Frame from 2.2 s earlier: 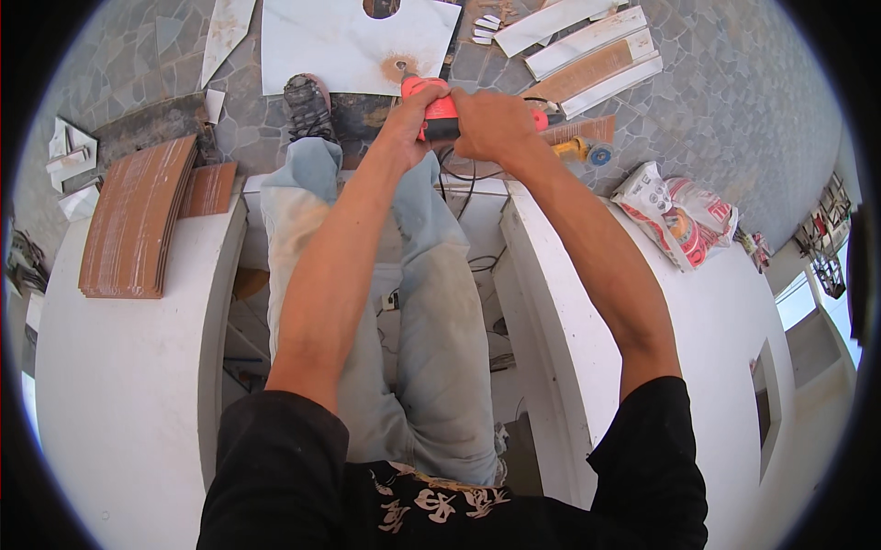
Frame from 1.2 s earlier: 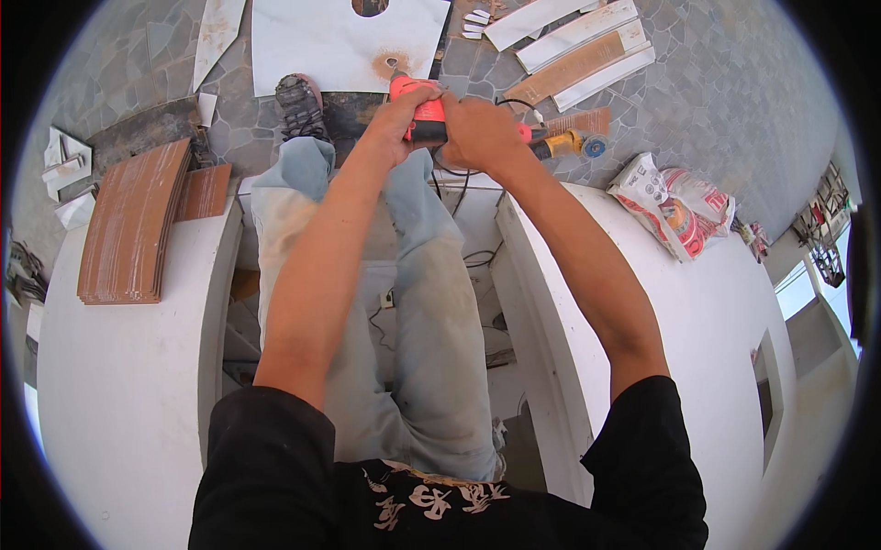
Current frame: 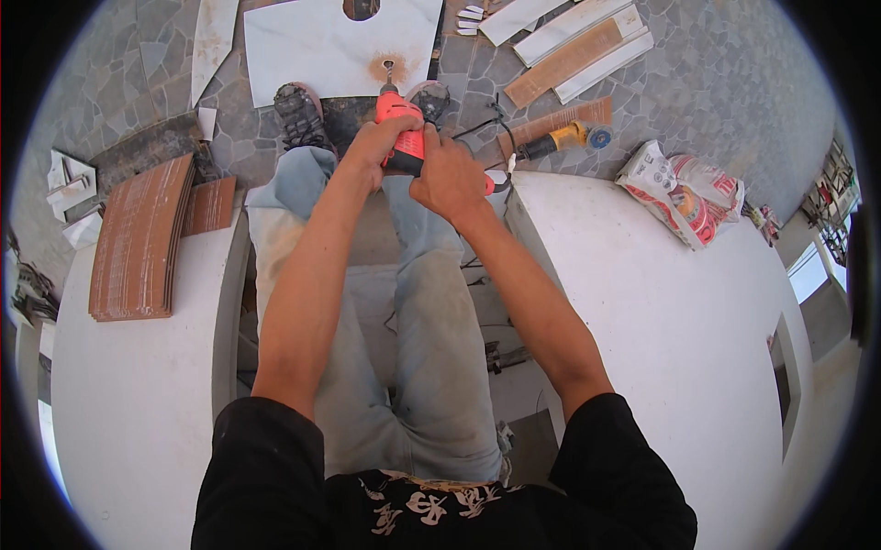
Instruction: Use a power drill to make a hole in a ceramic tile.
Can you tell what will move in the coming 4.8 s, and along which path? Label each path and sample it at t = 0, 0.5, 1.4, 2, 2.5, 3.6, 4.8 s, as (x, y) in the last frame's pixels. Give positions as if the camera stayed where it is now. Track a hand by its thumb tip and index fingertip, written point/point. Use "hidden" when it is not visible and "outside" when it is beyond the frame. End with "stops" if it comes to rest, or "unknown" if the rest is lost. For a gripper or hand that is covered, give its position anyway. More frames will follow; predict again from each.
red power drill: (402, 133) (408, 129) (411, 125) (396, 141) (407, 156) (384, 168) (388, 197)
left hand: (419, 122)/(414, 127) (412, 106)/(416, 115) (394, 497)/(389, 493) (337, 109)/(341, 109) (396, 93)/(393, 100) (393, 158)/(405, 132) (388, 163)/(400, 148)
right hand: (428, 177)/(433, 129) (433, 173)/(440, 128) (441, 161)/(444, 128) (426, 172)/(428, 144) (427, 196)/(434, 150) (394, 190)/(402, 166) (498, 94)/(507, 96)

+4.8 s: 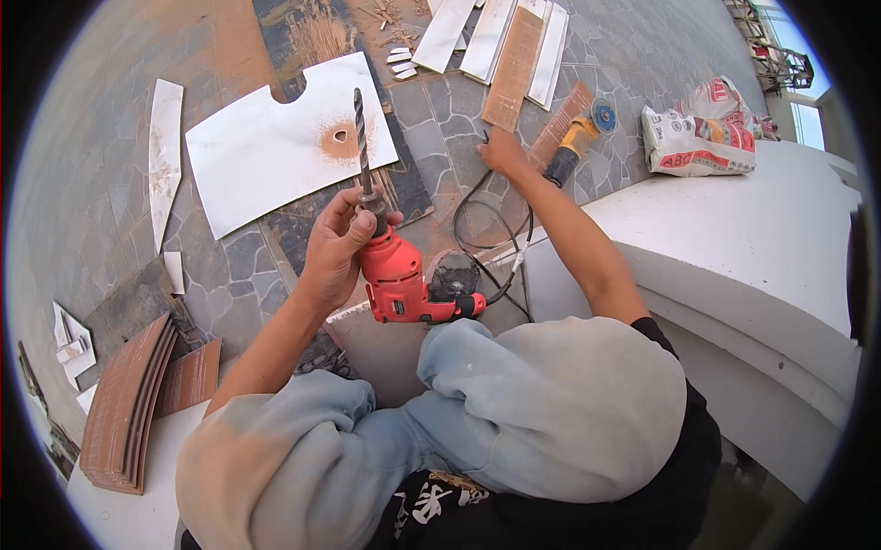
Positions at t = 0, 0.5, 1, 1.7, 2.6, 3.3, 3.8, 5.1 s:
red power drill: (394, 275) (390, 274) (392, 279) (403, 283) (413, 297) (414, 302) (426, 297) (418, 295)
small metal chuck key: (487, 139) (421, 158) (389, 221) (403, 212) (408, 220) (410, 229) (422, 221) (423, 223)
left hand: (366, 210)/(379, 194) (357, 204)/(375, 186) (361, 213)/(375, 194) (373, 207)/(395, 193) (398, 224)/(427, 210) (401, 234)/(429, 234) (425, 228)/(437, 218) (383, 220)/(422, 215)
right hand: (483, 144)/(492, 142) (430, 165)/(424, 153) (407, 224)/(399, 221) (439, 213)/(412, 221) (441, 254)/(449, 246) (432, 268)/(438, 252) (427, 224)/(439, 237) (453, 248)/(448, 247)

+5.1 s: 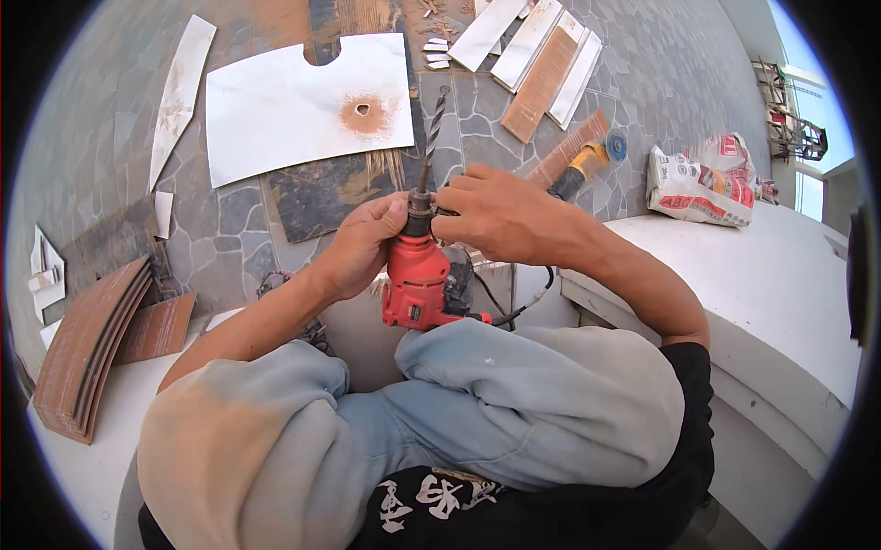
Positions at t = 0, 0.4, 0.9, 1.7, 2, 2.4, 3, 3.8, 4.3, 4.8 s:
red power drill: (417, 278) (415, 278) (412, 276) (416, 277) (416, 277) (416, 278) (419, 282) (423, 301) (424, 295) (422, 286)
small metal chuck key: (438, 205) (434, 197) (436, 202) (437, 206) (437, 202) (435, 205) (401, 210) (457, 240) (463, 236) (449, 215)
left hand: (399, 194)/(435, 199) (403, 192)/(435, 202) (398, 189)/(436, 199) (409, 191)/(447, 207) (406, 189)/(442, 202) (409, 196)/(440, 213) (392, 210)/(416, 208) (437, 262)/(459, 238) (447, 239)/(455, 224) (442, 221)/(453, 212)
right hand: (462, 237)/(457, 234) (457, 227)/(462, 223) (458, 244)/(459, 235) (456, 243)/(449, 237) (452, 241)/(446, 236) (455, 239)/(452, 233) (420, 251)/(424, 239) (460, 295)/(475, 283) (458, 270)/(479, 264) (451, 240)/(455, 241)

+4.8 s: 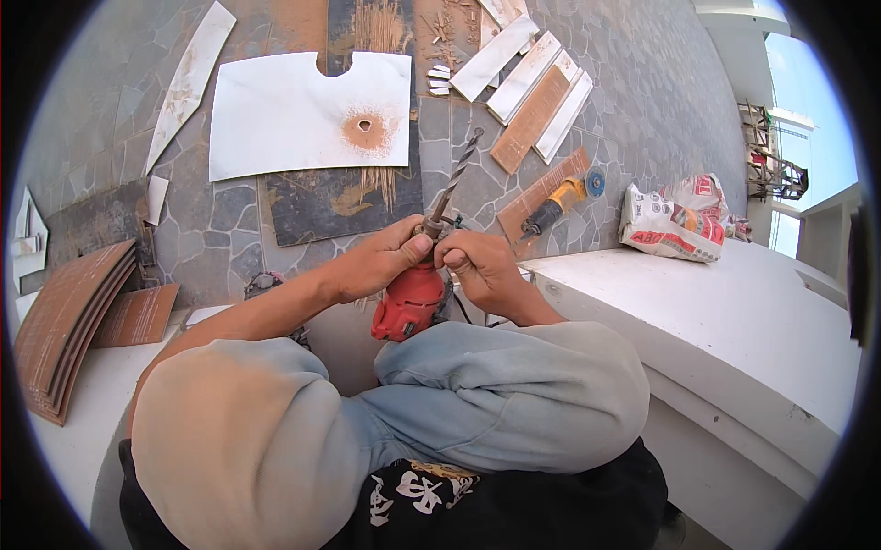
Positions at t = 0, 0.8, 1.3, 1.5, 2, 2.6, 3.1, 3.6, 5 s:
red power drill: (412, 298) (414, 293) (413, 296) (413, 298) (411, 301) (409, 298) (412, 302) (412, 290) (363, 251)
small metal chuck key: (445, 234) (454, 234) (449, 239) (446, 244) (448, 240) (448, 235) (452, 239) (443, 227) (493, 215)
left hand: (438, 239)/(446, 231) (413, 227)/(425, 222) (415, 228)/(427, 231) (422, 232)/(440, 235) (436, 244)/(454, 237) (432, 240)/(446, 233) (441, 249)/(455, 239) (422, 225)/(438, 233) (320, 164)/(344, 175)
right hand: (445, 257)/(447, 258) (466, 260)/(453, 252) (472, 262)/(449, 257) (467, 268)/(450, 264) (457, 280)/(471, 277) (437, 279)/(461, 272) (446, 281)/(466, 274) (437, 262)/(451, 255) (475, 235)/(490, 205)

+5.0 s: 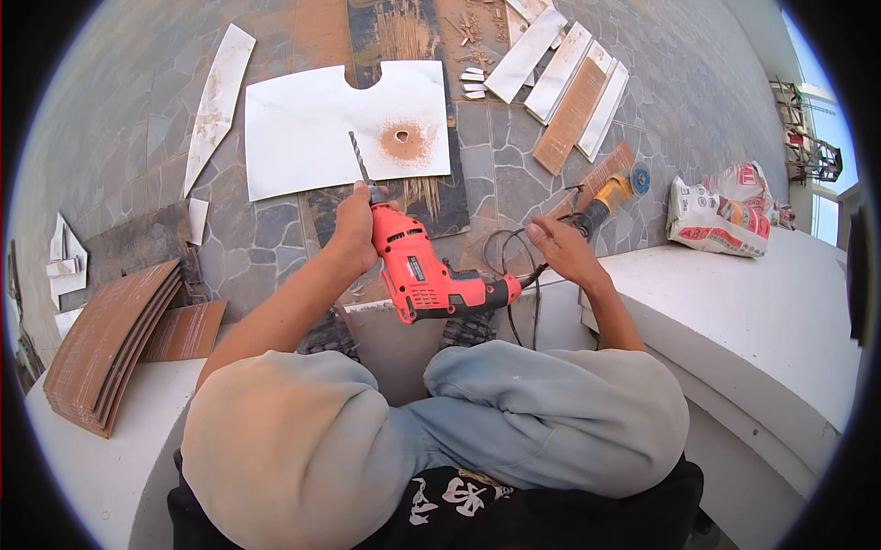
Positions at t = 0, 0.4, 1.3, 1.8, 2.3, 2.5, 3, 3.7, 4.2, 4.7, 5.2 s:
red power drill: (412, 264) (457, 230) (548, 209) (649, 259) (578, 215) (541, 191) (440, 163) (442, 180) (456, 170) (455, 166) (455, 156)
white notched ceramic tile: (347, 129) (347, 129) (348, 150) (345, 139) stops
small metal chuck key: (540, 224) (581, 193) hidden hidden hidden hidden hidden hidden hidden hidden hidden
left hand: (363, 181)/(388, 190) (352, 143)/(345, 145) (258, 173)/(244, 169) (262, 255)/(266, 247) (254, 323)/(261, 316) (309, 240)/(318, 233) (414, 143)/(438, 172) (449, 150)/(446, 162) (462, 141)/(458, 151) (461, 137)/(459, 148) (457, 125)/(454, 140)
right hand: (523, 244)/(537, 212) (490, 288)/(482, 223) (566, 291)/(558, 257) (689, 363)/(681, 278) (629, 277)/(607, 224) (594, 260)/(570, 201) (473, 239)/(471, 185) (479, 235)/(477, 187) (495, 222)/(489, 185) (495, 217)/(487, 181) (497, 205)/(490, 179)

